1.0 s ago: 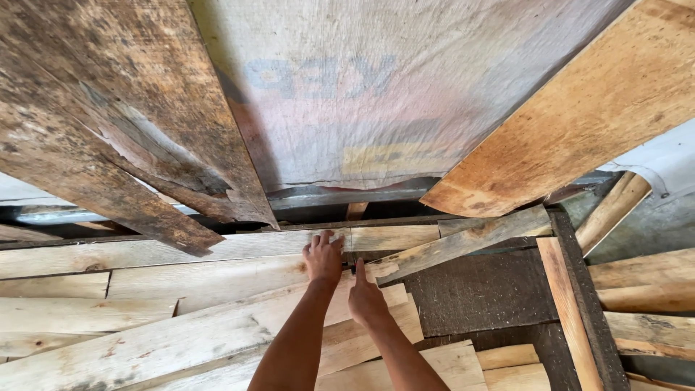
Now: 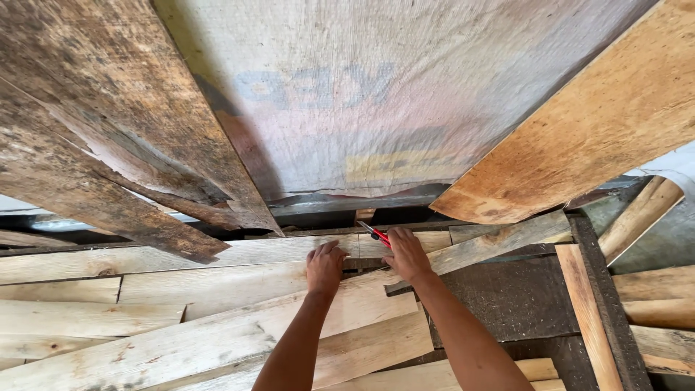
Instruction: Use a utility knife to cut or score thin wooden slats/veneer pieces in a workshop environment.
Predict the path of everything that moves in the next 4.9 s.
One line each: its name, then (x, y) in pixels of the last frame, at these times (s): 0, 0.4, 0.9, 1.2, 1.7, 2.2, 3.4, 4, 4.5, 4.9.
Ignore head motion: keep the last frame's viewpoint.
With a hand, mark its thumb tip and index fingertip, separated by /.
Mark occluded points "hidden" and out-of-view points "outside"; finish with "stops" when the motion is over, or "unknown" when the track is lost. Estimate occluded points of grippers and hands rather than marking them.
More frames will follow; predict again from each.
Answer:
red utility knife: (378, 234) (375, 241) (373, 281) (425, 290) (458, 282) (472, 275) (489, 251) (515, 286) (442, 294) (439, 296)
short pale veneer offcut: (406, 243) (406, 239) (412, 315) (407, 332) stops
long gray-stained veneer strip: (480, 248) (480, 248) (480, 248) (480, 248) (481, 243) (485, 245) (479, 299) (479, 299) (466, 297) (468, 296)
medium gray and cream veneer strip: (480, 231) (480, 231) (480, 231) (480, 231) (480, 231) (480, 231) (505, 235) (500, 293) (485, 341) (485, 341)
left hand: (343, 256)/(344, 253) (338, 256)/(339, 254) (348, 303)/(348, 302) (381, 299)/(378, 295) (415, 275)/(414, 244) (412, 267)/(410, 243) (445, 245)/(434, 241) (420, 290)/(413, 280) (408, 307)/(403, 291) (395, 298)/(383, 275)
right hand: (384, 260)/(389, 233) (384, 252)/(384, 237) (382, 295)/(386, 283) (418, 308)/(425, 296) (455, 300)/(463, 292) (468, 291)/(474, 288) (477, 257)/(476, 249) (505, 295)/(508, 291) (449, 312)/(451, 282) (450, 313)/(448, 283)

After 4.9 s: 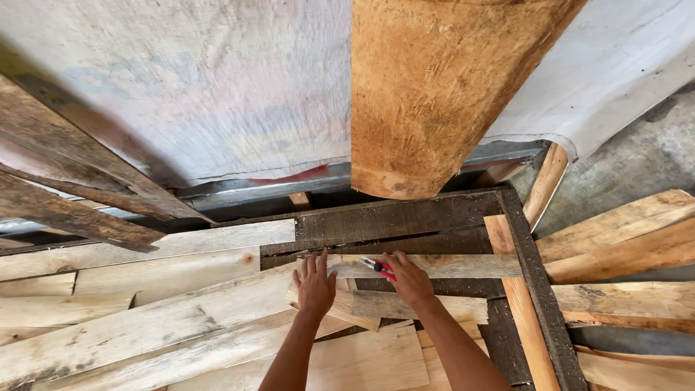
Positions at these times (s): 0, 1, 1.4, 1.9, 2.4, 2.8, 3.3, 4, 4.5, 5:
red utility knife: (379, 267) (378, 224) (378, 220) (354, 236) (352, 229) (351, 226) (350, 234) (388, 238) (393, 234) (396, 237)
long gray-stained veneer strip: (410, 266) (404, 216) (403, 215) (402, 220) (401, 215) stops
left hand: (335, 271)/(323, 251) (331, 240)/(310, 226) (331, 239)/(313, 224) (312, 250)/(296, 236) (310, 250)/(295, 236) (313, 252)/(302, 235) (313, 253)/(301, 236) stops
right hand: (390, 281)/(387, 254) (392, 235)/(383, 208) (390, 233)/(385, 207) (363, 243)/(356, 218) (370, 235)/(356, 213) (369, 234)/(359, 214) (365, 248)/(360, 223) (388, 248)/(398, 228) (393, 243)/(401, 225) (397, 249)/(406, 228)

